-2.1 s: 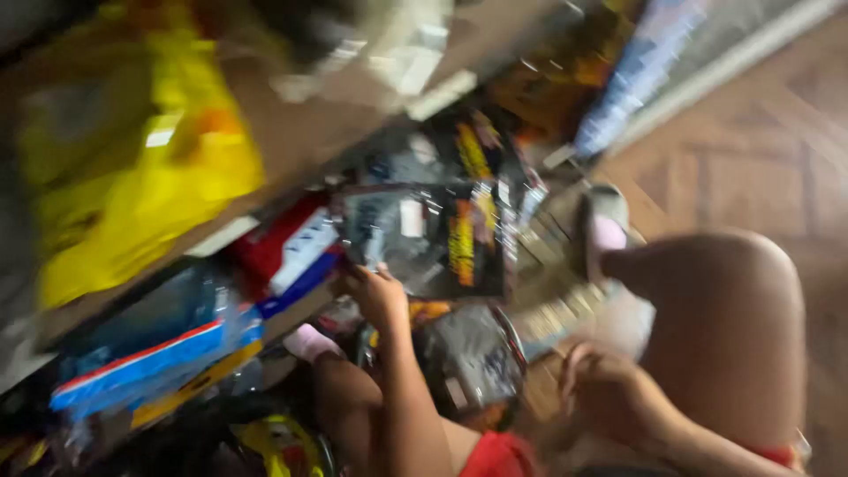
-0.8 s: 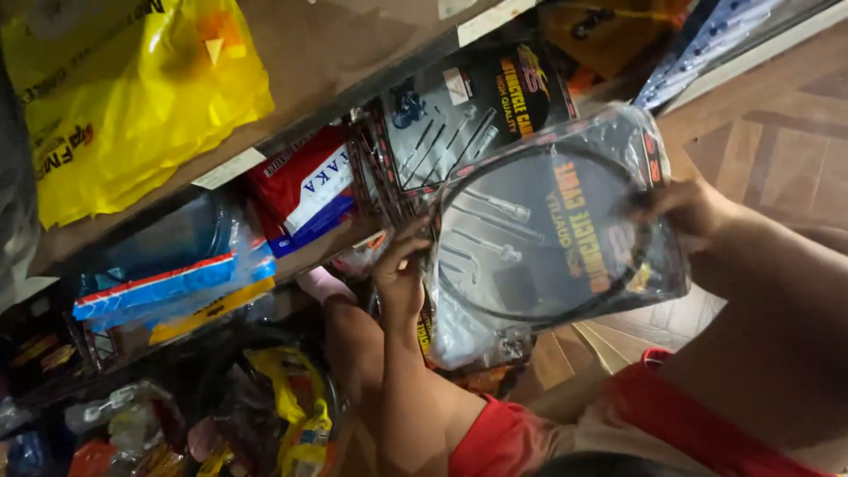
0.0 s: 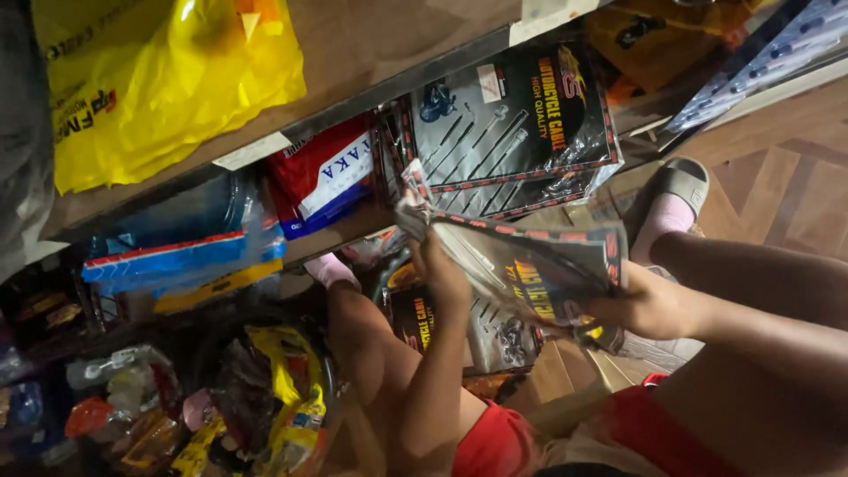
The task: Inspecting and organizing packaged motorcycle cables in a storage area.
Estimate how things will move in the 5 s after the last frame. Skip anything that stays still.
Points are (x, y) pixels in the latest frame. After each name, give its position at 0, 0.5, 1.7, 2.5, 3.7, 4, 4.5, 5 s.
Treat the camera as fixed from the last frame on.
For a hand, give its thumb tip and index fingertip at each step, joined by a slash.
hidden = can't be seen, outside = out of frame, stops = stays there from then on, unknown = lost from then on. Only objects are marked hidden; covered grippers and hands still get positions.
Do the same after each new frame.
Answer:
black motorcycle cable package: (523, 268) (528, 274) (569, 199) (530, 258) (506, 331) (495, 350) (464, 328) (471, 339)
small gray wiping cloth: (416, 223) (447, 215) (482, 227) hidden hidden hidden hidden hidden
left hand: (434, 234)/(425, 218) (478, 242)/(450, 193) (501, 267)/(493, 216) (503, 255)/(504, 236) (464, 307)/(449, 297) (462, 301)/(450, 292) (421, 301)/(416, 297) (443, 258)/(444, 261)
right hand: (591, 313)/(560, 268) (600, 317)/(570, 291) (640, 233)/(614, 216) (626, 288)/(591, 264) (576, 356)/(547, 352) (558, 376)/(530, 364) (544, 350)/(509, 330) (538, 181)/(533, 154)

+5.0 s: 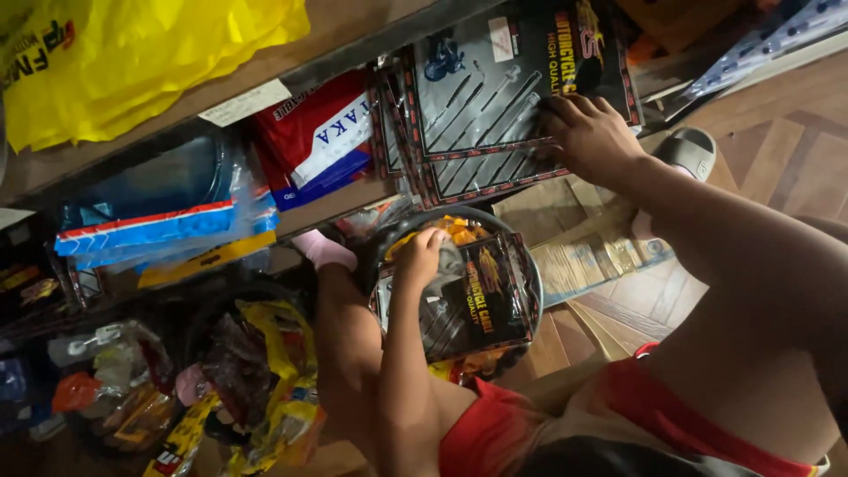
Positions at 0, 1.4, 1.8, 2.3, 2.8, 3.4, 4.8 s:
black motorcycle cable package: (517, 82) (496, 189) (521, 169) (549, 194) (545, 229) (515, 236) (528, 248)
small gray wiping cloth: hidden hidden hidden (388, 201) (482, 153) (541, 182) (419, 204)
left hand: (441, 233)/(442, 236) (427, 219)/(431, 200) (440, 216)/(441, 202) (405, 205)/(379, 186) (521, 182)/(515, 141) (554, 207)/(549, 153) (360, 229)/(413, 218)
right hand: (546, 152)/(542, 123) (553, 207)/(556, 179) (601, 161)/(597, 145) (597, 184)/(595, 182) (548, 235)/(557, 232) (569, 245)/(565, 232) (542, 247)/(525, 216)

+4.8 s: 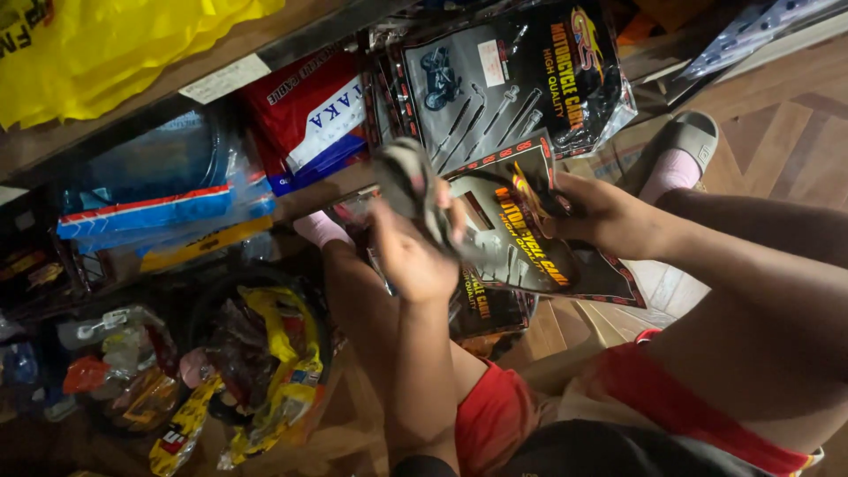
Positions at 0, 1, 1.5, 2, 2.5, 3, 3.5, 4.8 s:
black motorcycle cable package: (519, 228) (545, 158) (555, 130) (510, 190) (515, 214) (514, 250) (487, 262) (512, 237)
small gray wiping cloth: (413, 188) (624, 240) (449, 152) (478, 132) (415, 166) hidden hidden (510, 167)
left hand: (354, 215)/(407, 202) (607, 272)/(612, 259) (483, 172)/(464, 158) (502, 156)/(490, 138) (442, 167)/(407, 153) (457, 197)/(497, 185) (442, 279)/(456, 264) (518, 229)/(511, 180)
right hand: (542, 231)/(525, 200) (621, 133)/(607, 116) (651, 103)/(638, 99) (564, 215)/(543, 177) (590, 229)/(578, 205) (569, 331)/(519, 278) (552, 217)/(533, 165) (542, 279)/(528, 265)

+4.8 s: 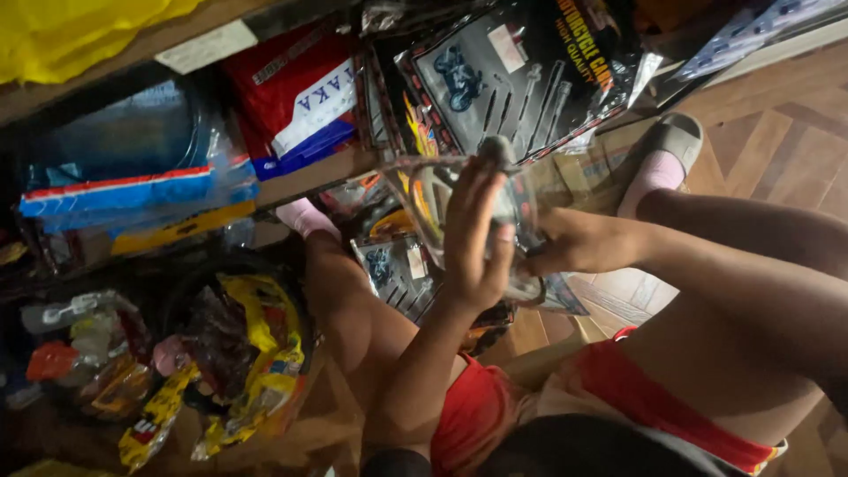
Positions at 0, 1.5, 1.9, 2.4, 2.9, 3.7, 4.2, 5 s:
black motorcycle cable package: hidden (474, 208) (546, 175) hidden (519, 202) (461, 263) (416, 253) (416, 253)
black motorcycle cable package: (523, 73) (523, 73) (523, 73) (523, 73) (523, 73) (523, 73) (553, 66) hidden
small gray wiping cloth: (497, 159) (611, 275) hidden hidden hidden hidden hidden (389, 187)
left hand: (503, 223)/(498, 172) (588, 281)/(583, 277) (494, 233)/(470, 200) (413, 218)/(423, 187) (448, 265)/(451, 231) (450, 255)/(471, 241) (443, 220)/(444, 216) (375, 179)/(384, 173)
right hand: (527, 275)/(513, 261) (564, 200)/(549, 193) (651, 189)/(631, 179) (579, 325)/(509, 301) (546, 345)/(493, 308) (590, 115)/(576, 127) (602, 92)/(592, 102) (625, 141)/(602, 106)

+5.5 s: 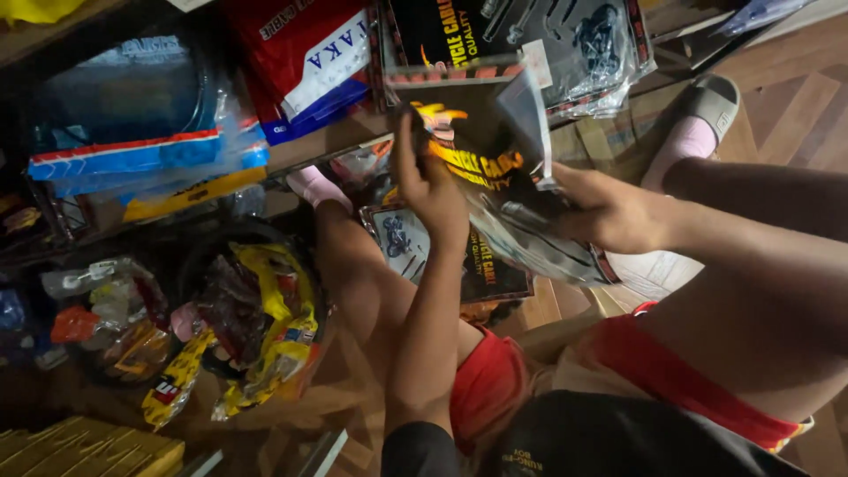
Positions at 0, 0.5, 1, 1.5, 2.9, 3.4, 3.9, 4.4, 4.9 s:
black motorcycle cable package: (497, 179) (515, 178) (535, 185) (520, 185) (494, 200) (528, 175) (525, 182) (531, 197) (583, 168)
small gray wiping cloth: (419, 139) (541, 143) (548, 141) (551, 179) hidden hidden hidden hidden hidden
left hand: (427, 151)/(405, 112) (522, 181)/(544, 147) (531, 173)/(541, 132) (572, 204)/(549, 148) (471, 183)/(476, 160) (434, 207)/(471, 181) (467, 214)/(483, 185) (425, 195)/(443, 166) (427, 174)/(408, 154)
right hand: (551, 230)/(520, 182) (569, 217)/(538, 168) (553, 199)/(540, 179) (574, 215)/(554, 183) (579, 298)/(533, 271) (562, 269)/(522, 225) (524, 296)/(511, 202) (646, 143)/(634, 94) (666, 127)/(654, 107)

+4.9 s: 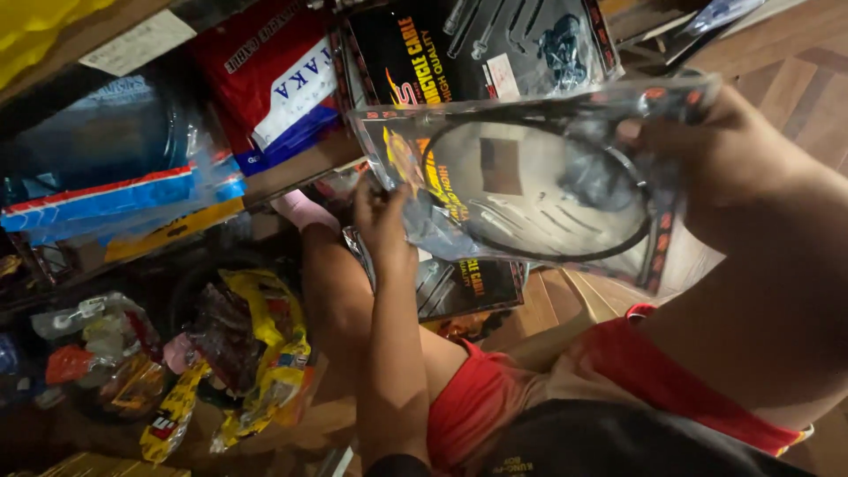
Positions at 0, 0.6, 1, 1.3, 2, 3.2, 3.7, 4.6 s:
black motorcycle cable package: (530, 186) (503, 225) (487, 231) (478, 256) (460, 270) (455, 253) stops
black motorcycle cable package: (480, 50) (480, 50) (480, 50) (480, 50) (495, 74) (502, 74) (497, 115) (569, 163)
small gray wiping cloth: hidden hidden hidden hidden hidden (433, 183) (418, 178) (376, 163)
left hand: (404, 190)/(386, 172) (469, 187)/(444, 166) (463, 224)/(458, 203) (457, 247)/(460, 224) (407, 227)/(410, 223) (439, 178)/(438, 167) (403, 163)/(408, 141) (404, 158)/(376, 144)
right hand: (625, 133)/(612, 114) (535, 219)/(495, 188) (519, 299)/(472, 242) (539, 198)/(523, 185) (521, 135)/(506, 104) (534, 132)/(520, 114) (594, 88)/(598, 75) (620, 191)/(593, 177)

